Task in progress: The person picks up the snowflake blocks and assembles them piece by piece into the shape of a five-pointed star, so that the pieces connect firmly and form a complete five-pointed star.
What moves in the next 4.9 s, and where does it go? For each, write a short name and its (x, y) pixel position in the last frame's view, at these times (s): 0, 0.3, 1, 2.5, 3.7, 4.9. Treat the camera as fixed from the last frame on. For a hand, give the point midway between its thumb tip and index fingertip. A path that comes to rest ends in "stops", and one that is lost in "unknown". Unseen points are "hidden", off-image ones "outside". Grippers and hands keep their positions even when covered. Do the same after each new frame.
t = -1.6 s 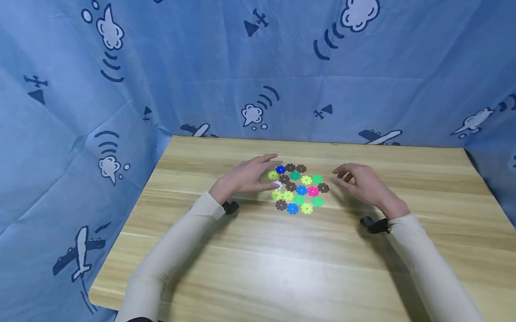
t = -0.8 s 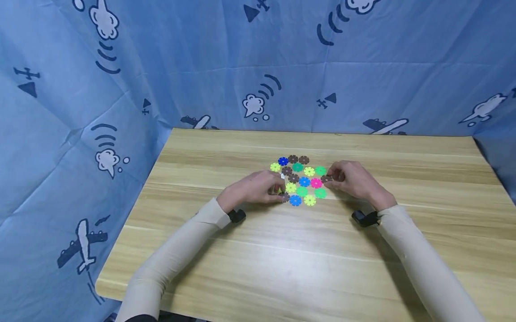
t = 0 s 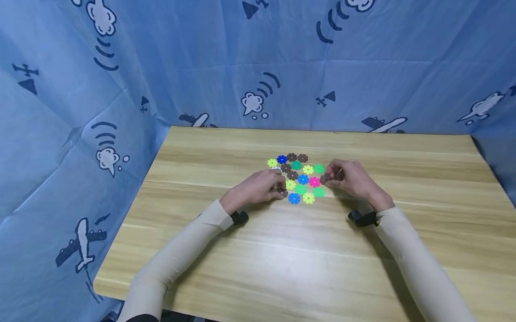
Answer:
brown snowflake block: (325, 179) (325, 176) (320, 172) (301, 171) (301, 172) (292, 165)
brown snowflake block: (283, 193) (283, 192) (281, 187) (293, 173) (293, 174) (286, 167)
left hand: (292, 196) (293, 194) (291, 189) (302, 176) (302, 178) (293, 170)
right hand: (336, 180) (336, 178) (331, 175) (315, 171) (314, 176) (326, 188)

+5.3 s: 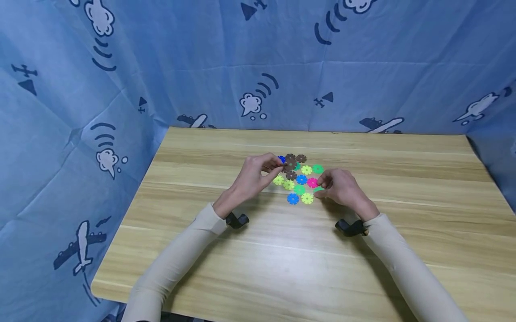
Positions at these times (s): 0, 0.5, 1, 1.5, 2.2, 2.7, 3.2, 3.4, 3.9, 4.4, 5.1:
brown snowflake block: (290, 165) (289, 165) (293, 173) (296, 176) (296, 175) hidden hidden hidden (267, 175) (263, 191) (264, 193)
brown snowflake block: (285, 167) (284, 167) (287, 172) (291, 176) hidden hidden hidden hidden (263, 173) (256, 189) (256, 191)
green snowflake block: (318, 190) (320, 189) (313, 178) (306, 172) (302, 173) (301, 173) (300, 170) (299, 171) (271, 170) (263, 185) (263, 186)
left hand: (291, 168) (290, 167) (294, 174) (300, 178) (303, 177) (301, 177) (302, 175) (302, 175) (273, 173) (267, 184) (270, 175)
right hand: (326, 191) (329, 192) (324, 179) (318, 172) (315, 172) (314, 172) (312, 171) (313, 171) (316, 187) (316, 198) (320, 198)

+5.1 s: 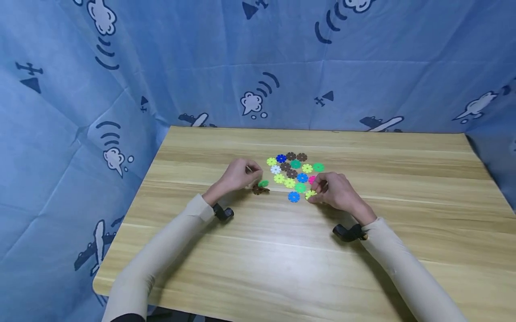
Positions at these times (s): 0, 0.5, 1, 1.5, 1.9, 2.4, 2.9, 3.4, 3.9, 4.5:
yellow snowflake block: (310, 195) (314, 192) (316, 183) (314, 177) (313, 173) (312, 171) (307, 171) (302, 171) (300, 174) (300, 175)
yellow snowflake block: (271, 162) (272, 161) (272, 160) (271, 160) (271, 160) (272, 160) (281, 162) (288, 169) (291, 173) (290, 176)
left hand: (271, 174) (279, 163) (281, 162) (280, 162) (281, 162) (280, 162) (291, 167) (296, 172) (299, 175) (300, 176)
right hand: (321, 196) (325, 193) (325, 186) (325, 179) (323, 178) (321, 174) (315, 172) (313, 171) (312, 173) (310, 174)

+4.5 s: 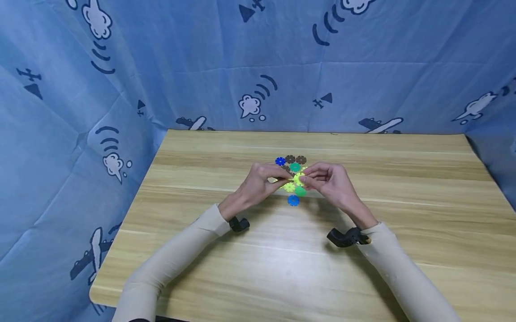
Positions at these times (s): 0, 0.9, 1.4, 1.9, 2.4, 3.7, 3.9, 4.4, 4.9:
yellow snowflake block: (299, 179) (291, 172) (289, 174) (293, 177) (295, 179) (294, 178) (295, 179) (292, 177) (289, 174)
yellow snowflake block: (289, 180) (282, 170) (281, 171) (285, 175) (288, 177) hidden hidden hidden (286, 173)
pink snowflake block: hidden (313, 183) (316, 182) (308, 178) (303, 181) (300, 181) (300, 181) (297, 185) (294, 175)
left hand: (299, 180) (291, 173) (291, 173) (296, 176) (299, 179) (299, 182) (299, 182) (298, 185) (295, 176)
right hand: (310, 178) (323, 182) (327, 182) (318, 177) (312, 179) (310, 180) (309, 181) (307, 184) (306, 173)

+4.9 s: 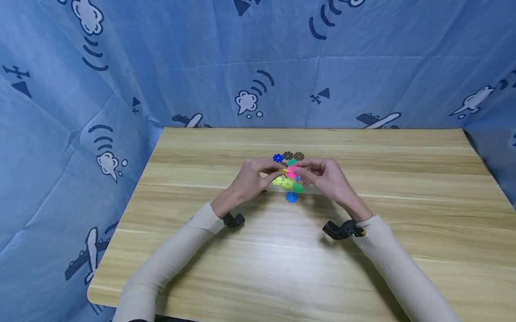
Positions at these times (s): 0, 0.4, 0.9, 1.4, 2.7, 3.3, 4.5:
yellow snowflake block: (287, 171) (267, 167) (260, 172) (257, 177) hidden hidden hidden
yellow snowflake block: (284, 170) (263, 164) (255, 169) (251, 174) hidden hidden hidden
pink snowflake block: (292, 172) (272, 164) (262, 168) (257, 171) (253, 169) hidden hidden
green snowflake block: (298, 188) (298, 188) (298, 188) (297, 187) (306, 187) (311, 182) (311, 176)
left hand: (293, 173) (274, 165) (264, 169) (258, 172) (274, 167) (284, 172) (284, 172)
right hand: (304, 169) (315, 167) (309, 184) (306, 188) (315, 189) (319, 186) (318, 179)

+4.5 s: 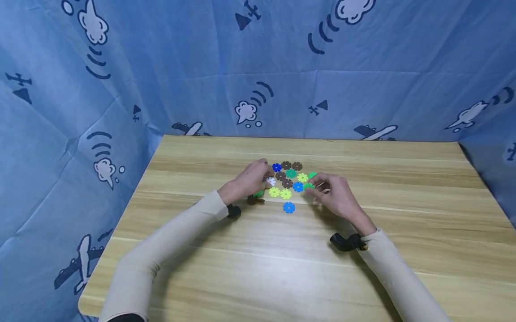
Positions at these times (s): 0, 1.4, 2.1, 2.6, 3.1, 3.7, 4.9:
green snowflake block: (309, 186) (305, 184) (299, 186) (296, 186) (294, 187) stops
white snowflake block: (271, 181) (275, 180) (281, 182) (284, 185) (285, 186) stops
left hand: (282, 182) (284, 181) (289, 183) (293, 187) stops
right hand: (316, 189) (315, 185) (310, 185) (306, 185) stops

